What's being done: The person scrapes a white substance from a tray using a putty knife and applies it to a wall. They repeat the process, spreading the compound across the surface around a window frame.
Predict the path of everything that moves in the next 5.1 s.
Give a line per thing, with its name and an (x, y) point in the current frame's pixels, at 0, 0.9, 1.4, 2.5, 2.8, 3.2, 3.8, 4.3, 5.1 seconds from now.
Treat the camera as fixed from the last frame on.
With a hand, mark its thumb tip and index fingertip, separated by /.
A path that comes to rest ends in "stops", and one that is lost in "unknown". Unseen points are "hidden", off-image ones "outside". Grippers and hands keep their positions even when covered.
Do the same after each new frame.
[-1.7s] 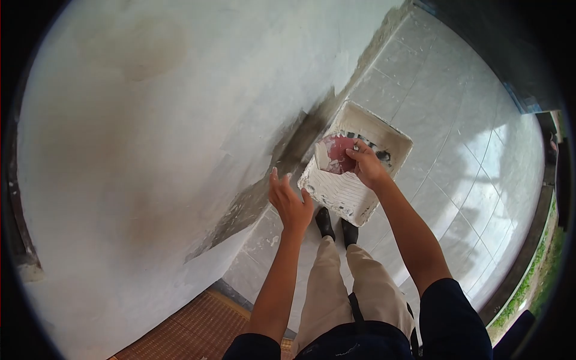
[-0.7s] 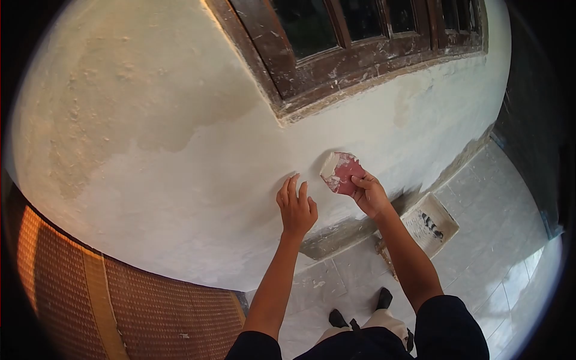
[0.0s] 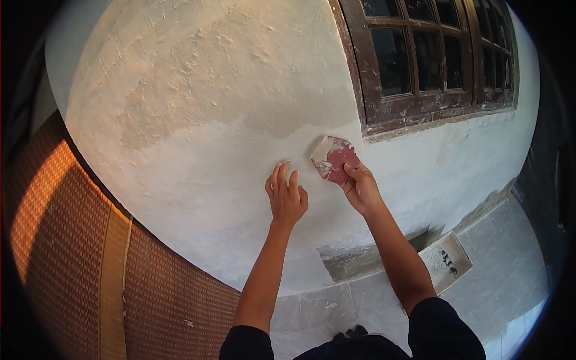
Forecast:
red plastic putty knife: hidden (282, 150) (237, 146) (227, 160) (242, 126) (232, 117) (243, 113) (254, 103) (238, 129)
left hand: (298, 187)/(297, 171) (229, 160)/(225, 147) (213, 150)/(206, 139) (204, 144)/(193, 135) (209, 130)/(197, 119) stops

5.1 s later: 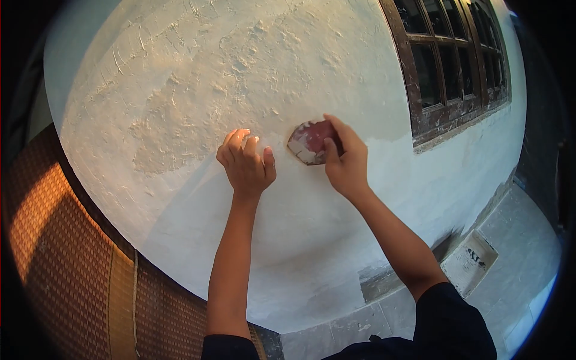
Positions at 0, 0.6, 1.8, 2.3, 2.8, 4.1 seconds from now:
red plastic putty knife: (311, 142) (323, 150) (341, 147) (333, 147) (334, 157) (324, 148)
right hand: (330, 144)/(328, 118) (340, 154)/(348, 130) (355, 152)/(368, 134) (347, 150)/(357, 136) (346, 162)/(354, 147) (341, 150)/(346, 133)

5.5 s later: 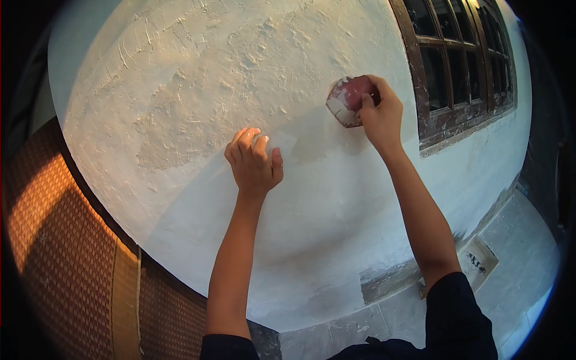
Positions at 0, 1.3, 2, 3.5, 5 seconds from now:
red plastic putty knife: (350, 101) (321, 124) (333, 134) (315, 148) (447, 206)
left hand: (277, 148)/(264, 134) (276, 147)/(263, 132) (276, 148)/(264, 132) (276, 150)/(265, 137) (419, 224)/(423, 213)
right hand: (364, 97)/(364, 80) (338, 120)/(334, 102) (353, 128)/(351, 111) (332, 148)/(336, 130) (457, 209)/(459, 203)

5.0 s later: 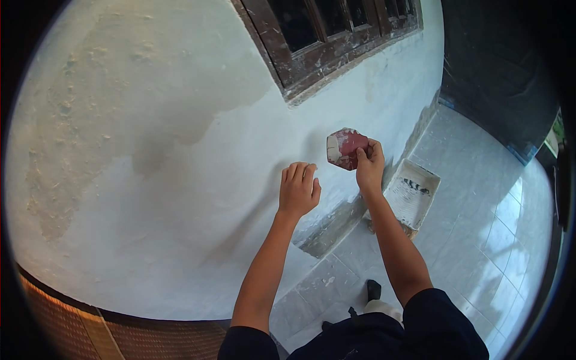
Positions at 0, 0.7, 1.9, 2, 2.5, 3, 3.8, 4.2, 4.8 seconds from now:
red plastic putty knife: (346, 148) (413, 176) (423, 182) (428, 181) (430, 175) (425, 180) (422, 177) (418, 182) (425, 182)
left hand: (315, 181)/(315, 168) (389, 191)/(391, 184) (403, 194)/(401, 189) (404, 193)/(403, 188) (407, 196)/(405, 189) (392, 206)/(381, 196) (390, 208)/(377, 200) stops
right hand: (360, 148)/(361, 141) (421, 178)/(422, 173) (427, 183)/(428, 181) (432, 182)/(433, 179) (433, 177)/(430, 172) (428, 184)/(425, 178) (426, 180)/(423, 175) (422, 185)/(418, 181) (428, 185)/(425, 181)

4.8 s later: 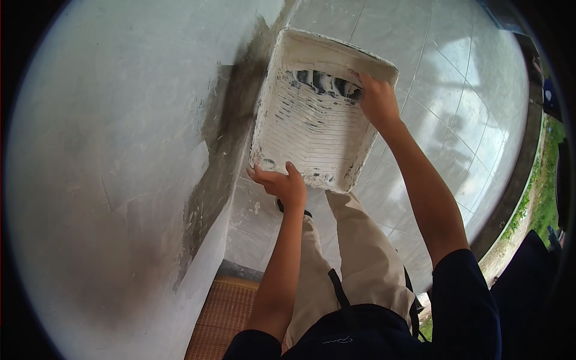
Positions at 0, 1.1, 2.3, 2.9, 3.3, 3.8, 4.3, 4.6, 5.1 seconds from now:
red plastic putty knife: (358, 81) (335, 78) (329, 90) (322, 77) (324, 80) (320, 87) (319, 110) (306, 126) (207, 225)
left hand: (287, 163)/(256, 161) (283, 167)/(253, 166) (285, 168)/(254, 166) (285, 170)/(254, 167) (286, 169)/(256, 165) (287, 168)/(255, 165) (285, 171)/(252, 169) (272, 193)/(239, 187) (210, 281)/(184, 284)
right hand: (366, 89)/(358, 78) (346, 71)/(344, 64) (337, 81)/(334, 71) (331, 68)/(327, 57) (331, 71)/(327, 61) (327, 77)/(324, 68) (326, 99)/(323, 88) (315, 116)/(310, 107) (215, 222)/(200, 203)

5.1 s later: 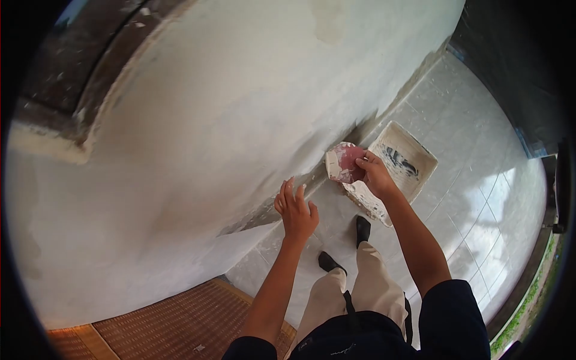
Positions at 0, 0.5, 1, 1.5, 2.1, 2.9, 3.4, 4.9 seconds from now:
red plastic putty knife: (345, 163) (261, 160) (184, 155) (114, 204) (58, 255) (34, 267) (34, 254) hidden
left hand: (309, 203)/(302, 186) (225, 212)/(209, 197) (175, 215)/(152, 203) (129, 252)/(106, 244) (71, 280)/(56, 281) unknown
right hand: (356, 159)/(349, 152) (277, 157)/(266, 145) (201, 145)/(189, 131) (122, 201)/(111, 183) (62, 259)/(53, 242) (49, 274)/(33, 272) (45, 263)/(33, 256) unknown

